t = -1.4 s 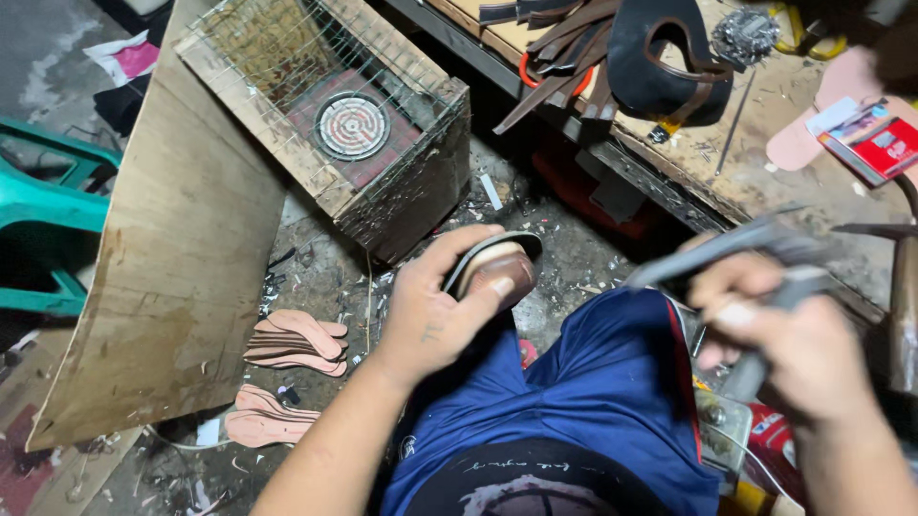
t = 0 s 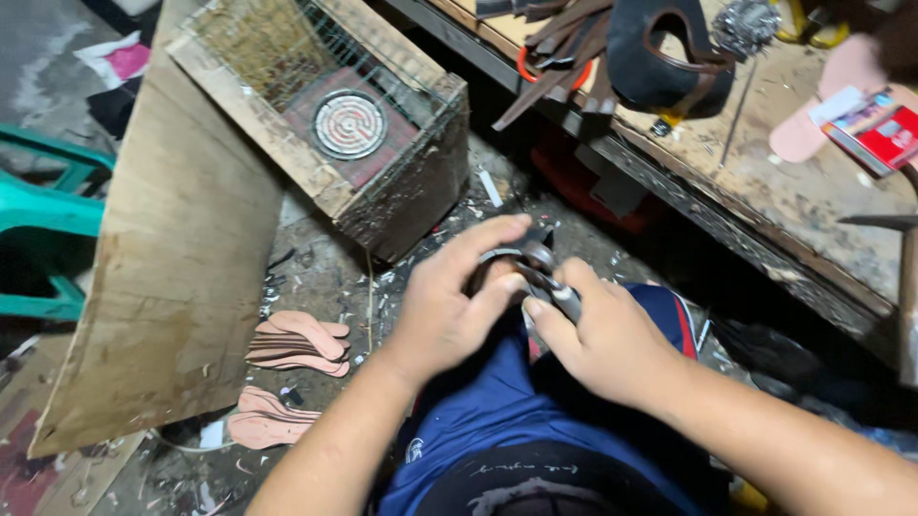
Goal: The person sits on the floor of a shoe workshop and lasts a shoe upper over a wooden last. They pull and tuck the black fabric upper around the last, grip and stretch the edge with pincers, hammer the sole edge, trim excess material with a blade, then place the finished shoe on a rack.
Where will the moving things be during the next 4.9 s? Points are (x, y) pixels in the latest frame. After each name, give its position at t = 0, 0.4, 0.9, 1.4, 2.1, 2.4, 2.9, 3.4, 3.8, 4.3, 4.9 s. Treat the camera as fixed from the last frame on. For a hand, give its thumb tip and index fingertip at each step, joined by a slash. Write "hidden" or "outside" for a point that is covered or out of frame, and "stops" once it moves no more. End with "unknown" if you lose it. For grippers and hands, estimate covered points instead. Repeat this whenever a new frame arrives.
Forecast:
wooden shoe last with black upper and pink insole: (509, 269) (465, 248) (472, 255) (464, 258) (482, 255) (542, 317) (578, 363) (564, 353) (567, 352) (572, 349) (636, 260)
metal pincers with grey handles: (552, 291) (495, 251) (485, 271) (486, 298) (608, 375) (634, 451) (631, 443) stops
cobbler's hammer with wooden handle: (907, 280) (907, 280) (907, 280) (907, 280) (907, 280) (907, 280) outside (706, 351) (706, 345) (812, 289) (859, 274)
left hand: (512, 278)/(514, 225) (444, 227)/(459, 207) (439, 231)/(455, 215) (452, 245)/(446, 225) (456, 237)/(447, 204) (520, 284)/(513, 228) (630, 315)/(636, 289) (608, 313)/(628, 304) (607, 311)/(618, 306) (612, 311)/(620, 306) (628, 254)/(610, 215)
right hand: (533, 310)/(556, 300) (489, 269)/(516, 249) (503, 309)/(521, 280) (499, 331)/(516, 302) (610, 401)/(610, 360) (669, 460)/(672, 419) (848, 334)/(912, 342) (677, 383)/(713, 386) (688, 401)/(712, 393) (763, 341)/(792, 336) (651, 427)/(666, 390)

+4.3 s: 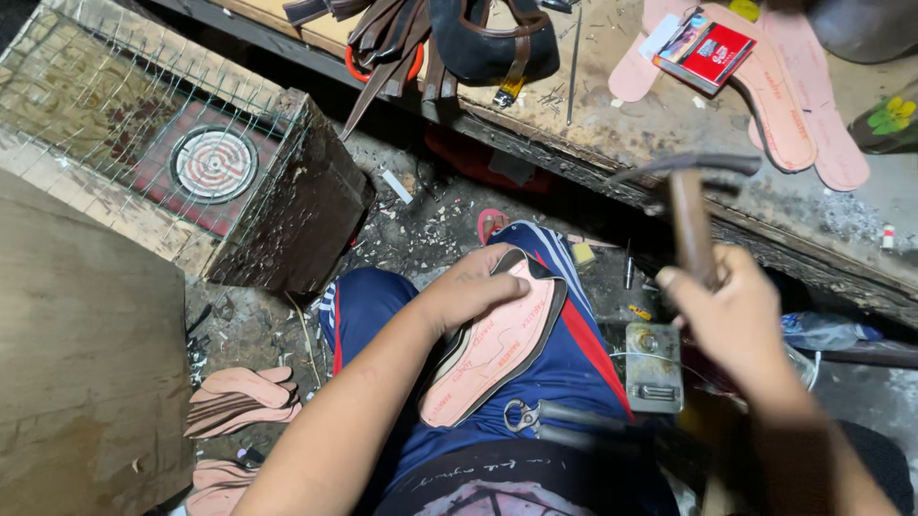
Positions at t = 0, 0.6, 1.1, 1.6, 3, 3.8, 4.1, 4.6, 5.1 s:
wooden shoe last with black upper and pink insole: (495, 338) (511, 239) (519, 296) (545, 346) (457, 301) (452, 301) (457, 297) (464, 287) (460, 288)
metal pincers with grey handles: (562, 423) (562, 423) (611, 386) (647, 430) (490, 384) (454, 341) (469, 356) (448, 346) (434, 333)
cobbler's hammer with wooden handle: (691, 218) (724, 192) stops
left hand: (523, 288)/(531, 280) (499, 237)/(472, 199) (538, 335)/(543, 287) (563, 400)/(571, 350) (410, 366)/(422, 324) (391, 340)/(397, 304) (403, 345)/(411, 310) (417, 315)/(421, 287) (414, 335)/(410, 292)
right hand: (669, 276)/(695, 263) (590, 393)/(596, 350) (610, 411)/(580, 370) (661, 430)/(615, 417) (498, 411)/(477, 348) (449, 340)/(456, 314) (473, 369)/(478, 326) (460, 365)/(467, 332) (444, 350)/(449, 324)

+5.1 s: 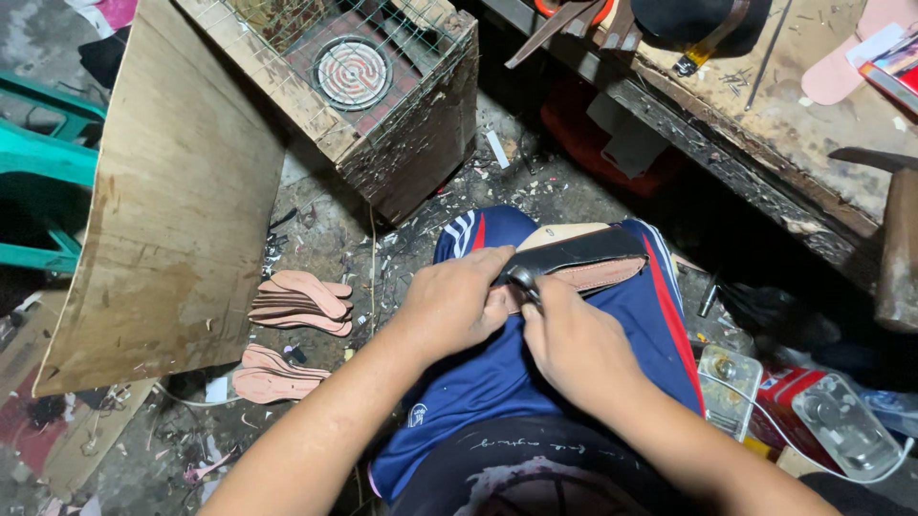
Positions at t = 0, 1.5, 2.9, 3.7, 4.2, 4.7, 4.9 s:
wooden shoe last with black upper and pink insole: (562, 258) (562, 287) (578, 262) (574, 269) (572, 277) (597, 258) (592, 258)
metal pincers with grey handles: (531, 292) (667, 330) (643, 307) (649, 313) (666, 305) (671, 281) (660, 278)
left hand: (502, 290)/(509, 248) (623, 305)/(655, 251) (597, 283)/(633, 231) (623, 272)/(643, 226) (624, 300)/(644, 239) (623, 263)/(656, 211) (621, 267)/(653, 217)
right hand: (527, 315)/(539, 291) (654, 354)/(664, 302) (642, 331)/(657, 312) (649, 338)/(663, 292) (664, 332)/(684, 294) (640, 276)/(677, 261) (640, 287)/(660, 281)

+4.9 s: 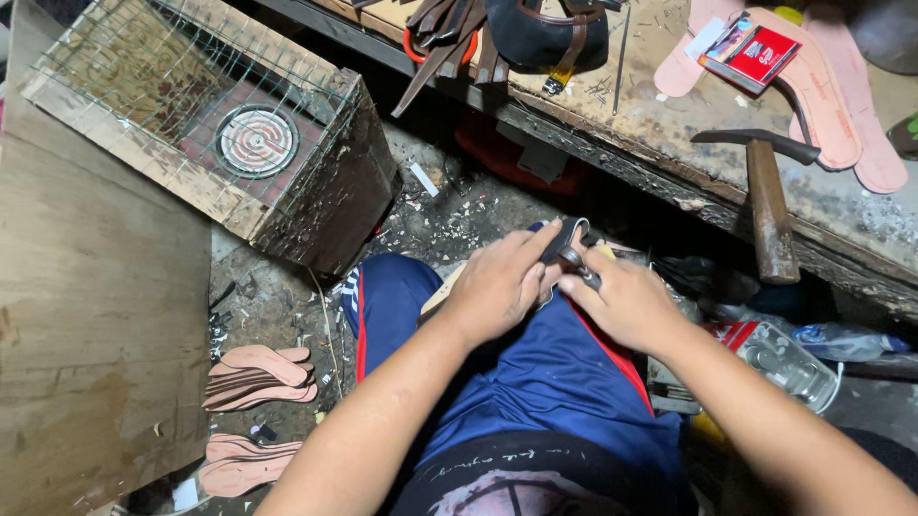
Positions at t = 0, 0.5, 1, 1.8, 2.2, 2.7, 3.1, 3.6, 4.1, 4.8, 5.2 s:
wooden shoe last with black upper and pink insole: (514, 268) (507, 281) (508, 285) (505, 286) (506, 289) (505, 283) (509, 295) (505, 286) (502, 294) (503, 301) (498, 293)
metal pincers with grey handles: (582, 271) (596, 296) (590, 296) (594, 291) (596, 296) (577, 292) (598, 300) (597, 291) (606, 287) (608, 299) (583, 286)
left hand: (541, 271)/(557, 220) (541, 280)/(544, 227) (553, 289)/(555, 238) (553, 282)/(545, 246) (556, 288)/(551, 251) (562, 265)/(564, 238) (570, 295)/(565, 249) (560, 277)/(560, 237) (570, 277)/(567, 247) (576, 287)/(566, 264) (564, 270)/(553, 263)
right hand: (567, 283)/(584, 273) (597, 320)/(601, 268) (574, 305)/(589, 287) (588, 309)/(597, 270) (575, 304)/(590, 291) (571, 328)/(596, 302) (592, 321)/(599, 286) (575, 294)/(586, 282) (600, 308)/(605, 281) (606, 317)/(618, 301) (584, 304)/(594, 288)

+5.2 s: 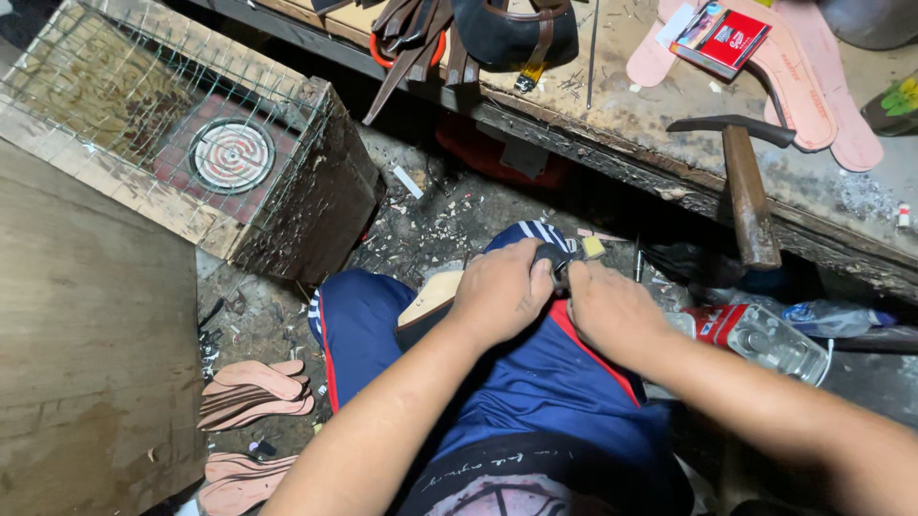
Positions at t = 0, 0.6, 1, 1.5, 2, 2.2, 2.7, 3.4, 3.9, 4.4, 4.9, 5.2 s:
wooden shoe last with black upper and pink insole: (482, 292) (486, 294) (489, 310) (491, 310) (487, 302) (490, 310) (490, 309) (490, 305) (487, 299) (490, 304) (493, 288) (490, 299)
metal pincers with grey handles: (568, 280) (572, 284) (580, 308) (589, 306) (579, 296) (581, 308) (587, 301) (583, 302) (566, 300) (586, 344) (563, 389) (584, 399)
left hand: (546, 266)/(536, 259) (550, 270)/(545, 259) (560, 300)/(560, 269) (561, 301)/(558, 271) (554, 287)/(550, 267) (557, 301)/(556, 273) (558, 297)/(553, 271) (552, 299)/(551, 270) (545, 292)/(548, 266) (543, 302)/(548, 271) (541, 279)/(536, 259) (481, 222)/(480, 203)
right hand: (571, 297)/(579, 281) (575, 301)/(584, 287) (588, 332)/(600, 315) (594, 330)/(604, 316) (575, 313)/(580, 296) (582, 328)/(593, 317) (577, 323)/(588, 309) (572, 329)/(581, 314) (556, 312)/(573, 304) (540, 354)/(560, 355) (543, 410)/(557, 370) (700, 237)/(757, 193)

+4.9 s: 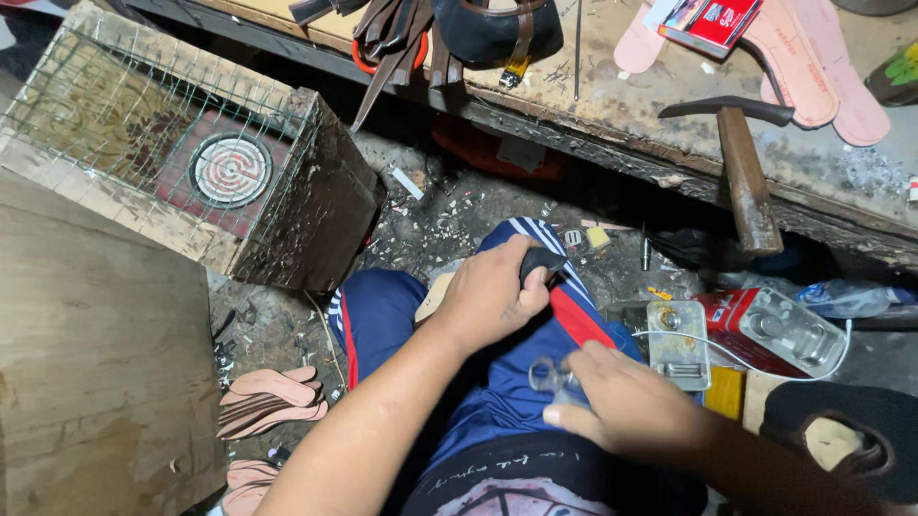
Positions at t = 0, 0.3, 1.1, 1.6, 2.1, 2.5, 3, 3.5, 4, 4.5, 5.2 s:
wooden shoe last with black upper and pink insole: (491, 287) (489, 298) (483, 310) (484, 312) (480, 305) (405, 253) (381, 270) (419, 313) (407, 287) (385, 275) (384, 300)
metal pincers with grey handles: (565, 387) (585, 396) (585, 396) (585, 396) (585, 396) (585, 396) (576, 349) (506, 376) (456, 311) (453, 339) (446, 363)
cobbler's hammer with wooden handle: (744, 165) (738, 152) (535, 241) (498, 249) (645, 155) (695, 125) (677, 151) stops
left hand: (538, 275)/(532, 254) (474, 221)/(473, 201) (426, 193)/(497, 215) (416, 187)/(500, 209) (476, 245)/(474, 214) (407, 242)/(397, 201) (404, 283)/(396, 240) (463, 351)/(453, 296) (438, 298)/(428, 251) (385, 282)/(377, 243) (405, 303)/(387, 278)
right hand: (547, 407)/(561, 366) (702, 222)/(760, 172) (519, 265)/(549, 249) (533, 295)/(562, 262) (657, 201)/(686, 169) (699, 178)/(743, 129) (565, 370)/(559, 329) (521, 367)/(495, 378) (454, 312)/(443, 287) (451, 331)/(435, 330) (448, 362)/(439, 352)

